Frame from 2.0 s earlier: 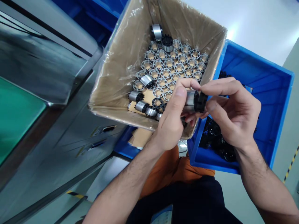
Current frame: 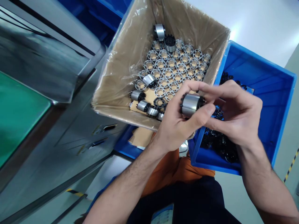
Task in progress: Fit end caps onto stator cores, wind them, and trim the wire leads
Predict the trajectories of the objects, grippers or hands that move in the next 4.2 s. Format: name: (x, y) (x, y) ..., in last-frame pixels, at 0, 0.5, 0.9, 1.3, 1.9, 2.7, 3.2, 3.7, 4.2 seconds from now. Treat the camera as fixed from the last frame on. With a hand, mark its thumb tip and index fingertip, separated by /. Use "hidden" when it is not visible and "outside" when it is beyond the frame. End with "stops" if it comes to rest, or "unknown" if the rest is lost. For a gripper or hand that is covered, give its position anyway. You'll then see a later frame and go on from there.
silver stator core: (190, 105) (147, 80) (155, 84) hidden hidden hidden hidden hidden hidden
silver stator core: hidden hidden hidden hidden (194, 59) (183, 104) (190, 98) (193, 105) (184, 105)
silver stator core: hidden hidden hidden hidden (194, 86) (191, 105) (189, 120) (190, 123) hidden
black plastic end cap: hidden hidden hidden hidden hidden (203, 110) (208, 104) (203, 104) hidden
bunch of black end caps: hidden (221, 96) (224, 96) (226, 93) (235, 92) (233, 110) (234, 109) (226, 109) hidden
left hand: (217, 101)/(209, 93) (153, 92)/(150, 80) (147, 88)/(153, 81) (179, 96)/(182, 92) (199, 80)/(192, 66) (216, 112)/(200, 106) (186, 81)/(199, 94) (196, 95)/(206, 86) (179, 81)/(194, 101)
right hand: (196, 121)/(206, 84) (214, 106)/(218, 93) (220, 101)/(219, 94) (216, 90)/(218, 91) (231, 73)/(239, 83) (201, 127)/(205, 113) (194, 124)/(209, 103) (192, 122)/(201, 102) unknown

